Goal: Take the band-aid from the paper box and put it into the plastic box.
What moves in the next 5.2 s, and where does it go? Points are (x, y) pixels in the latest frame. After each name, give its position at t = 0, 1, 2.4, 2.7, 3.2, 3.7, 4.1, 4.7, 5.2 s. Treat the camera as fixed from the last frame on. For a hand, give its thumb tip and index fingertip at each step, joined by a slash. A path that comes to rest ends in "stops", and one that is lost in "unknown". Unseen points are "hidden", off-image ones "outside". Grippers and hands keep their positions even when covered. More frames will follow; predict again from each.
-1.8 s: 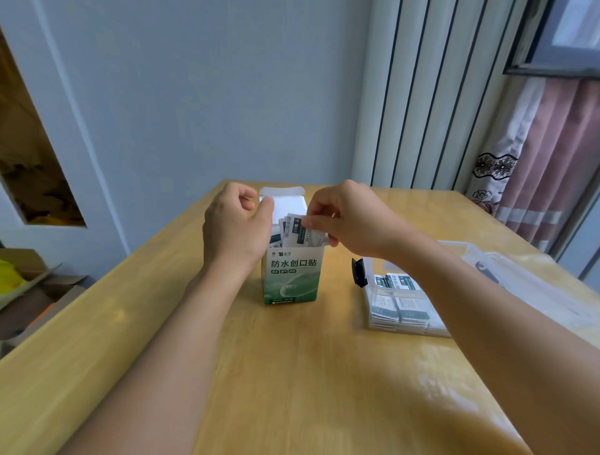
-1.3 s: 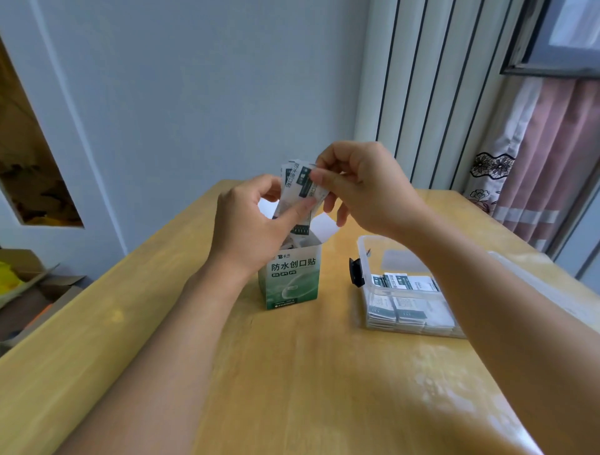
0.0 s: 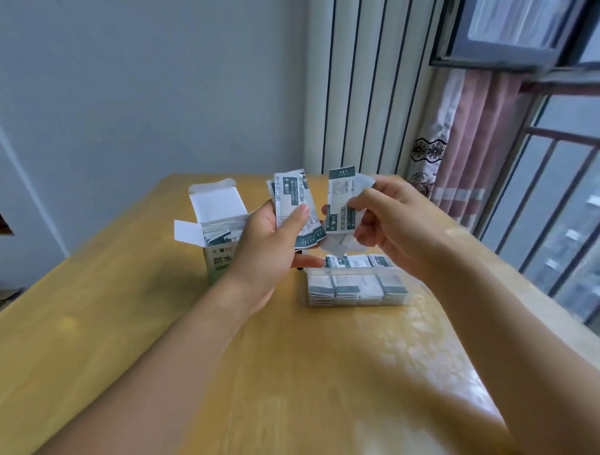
bunch of wrapped band-aids: (314, 211) (344, 215) (339, 225) (347, 225) (345, 232) (351, 225) (382, 238) (367, 265) (369, 272)
left hand: (304, 203)/(313, 197) (344, 216)/(350, 209) (360, 216)/(366, 215) (366, 227)/(369, 230) (339, 210)/(356, 234) (333, 197)/(361, 221) (367, 259)/(345, 255) (365, 295)/(341, 283) (358, 293)/(336, 283)
right hand: (351, 204)/(341, 204) (356, 190)/(371, 200) (342, 201)/(337, 180) (347, 195)/(336, 172) (346, 201)/(341, 203) (357, 202)/(348, 195) (381, 216)/(373, 216) (366, 244)/(356, 244) (365, 251)/(355, 248)

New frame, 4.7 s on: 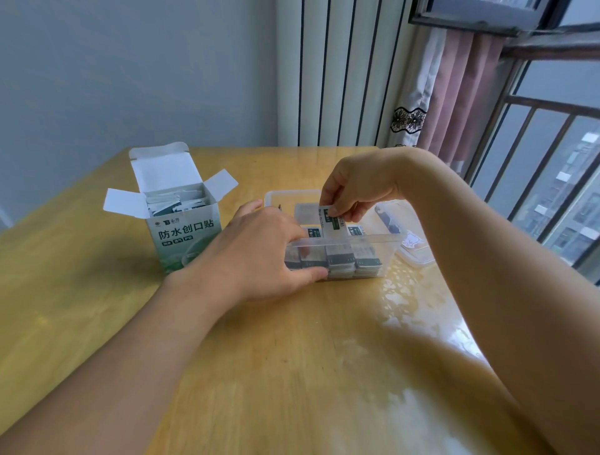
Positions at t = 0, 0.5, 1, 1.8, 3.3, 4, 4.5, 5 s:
green and white paper band-aid box: (185, 235) (185, 235) (185, 235) (185, 235) (174, 227) (186, 211) (194, 206) (194, 206)
bunch of wrapped band-aids: hidden hidden hidden hidden hidden hidden (203, 162) (284, 121)
left hand: (332, 267)/(307, 257) (325, 266)/(303, 257) (325, 266)/(299, 260) (176, 136)/(178, 125) (168, 197)/(175, 171) (192, 189)/(198, 165) (186, 107)/(192, 157) (285, 93)/(322, 136)
right hand: (336, 214)/(326, 214) (336, 221)/(326, 219) (336, 230)/(324, 218) (237, 165)/(221, 164) (201, 208)/(192, 205) (199, 198)/(189, 201) (217, 149)/(222, 153) (297, 122)/(299, 104)

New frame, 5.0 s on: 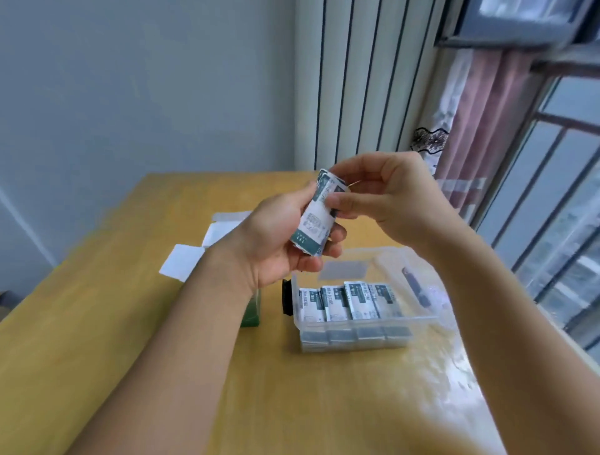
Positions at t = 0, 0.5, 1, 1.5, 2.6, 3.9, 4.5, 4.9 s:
bunch of wrapped band-aids: (319, 213) (343, 215) (360, 226) (399, 293) (394, 305) (390, 309) stops
left hand: (318, 174)/(355, 214) (326, 178)/(365, 212) (343, 185)/(377, 235) (359, 276)/(372, 284) (364, 275)/(378, 279) (350, 291)/(369, 306) (361, 286)/(376, 299) (265, 234)/(262, 243)
right hand: (329, 202)/(331, 182) (350, 199)/(335, 166) (371, 197)/(362, 203) (392, 267)/(381, 264) (394, 276)/(376, 266) (390, 309)/(369, 270) (384, 300)/(368, 260) (270, 243)/(265, 242)

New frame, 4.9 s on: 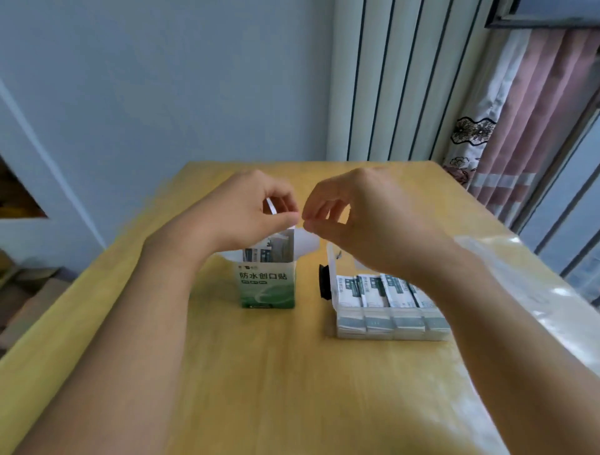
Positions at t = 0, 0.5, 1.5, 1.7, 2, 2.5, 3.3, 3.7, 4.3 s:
green and white paper band-aid box: (267, 277) (267, 277) (262, 280) (263, 280) (264, 280) (280, 282) stops
bunch of wrapped band-aids: hidden hidden hidden hidden (256, 252) (278, 190) (332, 199) (360, 216) (351, 283)
left hand: (303, 217)/(300, 225) (245, 239)/(249, 233) (252, 235)/(247, 239) (253, 236)/(245, 239) (253, 233)/(245, 236) (259, 137)/(288, 179) (320, 170)/(353, 197) (349, 184)/(378, 225) (354, 208)/(357, 233)
right hand: (309, 224)/(305, 224) (265, 252)/(256, 239) (263, 257)/(254, 248) (263, 258)/(257, 253) (266, 253)/(261, 250) (311, 176)/(310, 163) (331, 194)/(328, 155) (372, 199)/(367, 197) (354, 267)/(350, 267)

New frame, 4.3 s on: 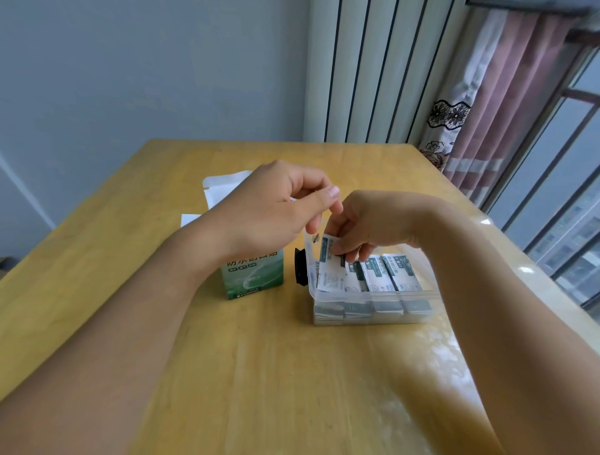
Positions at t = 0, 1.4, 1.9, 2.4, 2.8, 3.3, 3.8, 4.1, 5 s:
bunch of wrapped band-aids: (331, 267) (328, 285) stops
bunch of wrapped band-aids: hidden hidden hidden hidden (246, 240) (240, 219) (277, 152) (292, 143) (302, 174)
left hand: (335, 185)/(338, 214) (239, 174)/(232, 182) (239, 261)/(247, 214) (243, 258)/(247, 223) (243, 255)/(249, 225) (245, 252)/(248, 216) (263, 113)/(304, 161) (280, 123)/(303, 168) (294, 147)/(340, 161)
right hand: (333, 251)/(329, 251) (292, 190)/(288, 190) (259, 251)/(251, 242) (257, 246)/(256, 244) (257, 236)/(255, 236) (265, 203)/(265, 203) (317, 140)/(315, 145) (325, 144)/(329, 146) (307, 162)/(297, 134)

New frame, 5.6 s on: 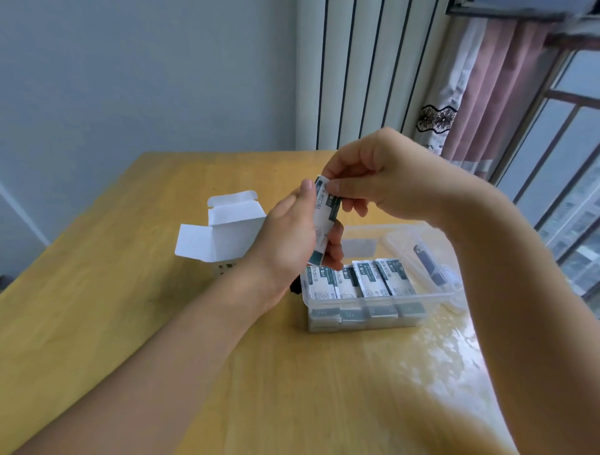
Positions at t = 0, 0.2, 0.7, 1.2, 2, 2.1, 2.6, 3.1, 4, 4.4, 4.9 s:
green and white paper band-aid box: (234, 259) (234, 259) (234, 259) (234, 259) (234, 259) (234, 259) (234, 259) (216, 285) (223, 281) stops
bunch of wrapped band-aids: (323, 219) (355, 217) (351, 273) (352, 282) (351, 288) (351, 288) hidden hidden hidden hidden hidden
left hand: (310, 176)/(344, 211) (336, 179)/(347, 198) (331, 273)/(316, 287) (328, 278)/(309, 292) (329, 278)/(308, 298) (337, 275)/(325, 299) (222, 221)/(197, 208) (232, 254)/(206, 245) (232, 250)/(209, 248) (232, 249)/(215, 248) (231, 246)/(218, 251)
right hand: (330, 187)/(327, 193) (363, 191)/(358, 193) (347, 245)/(345, 249) (344, 257)/(342, 257) (344, 281)/(333, 259) (342, 276)/(330, 252) (252, 247)/(247, 243) (258, 272)/(254, 253) (267, 251)/(254, 240) (261, 251)/(266, 251) (248, 245)/(253, 252)

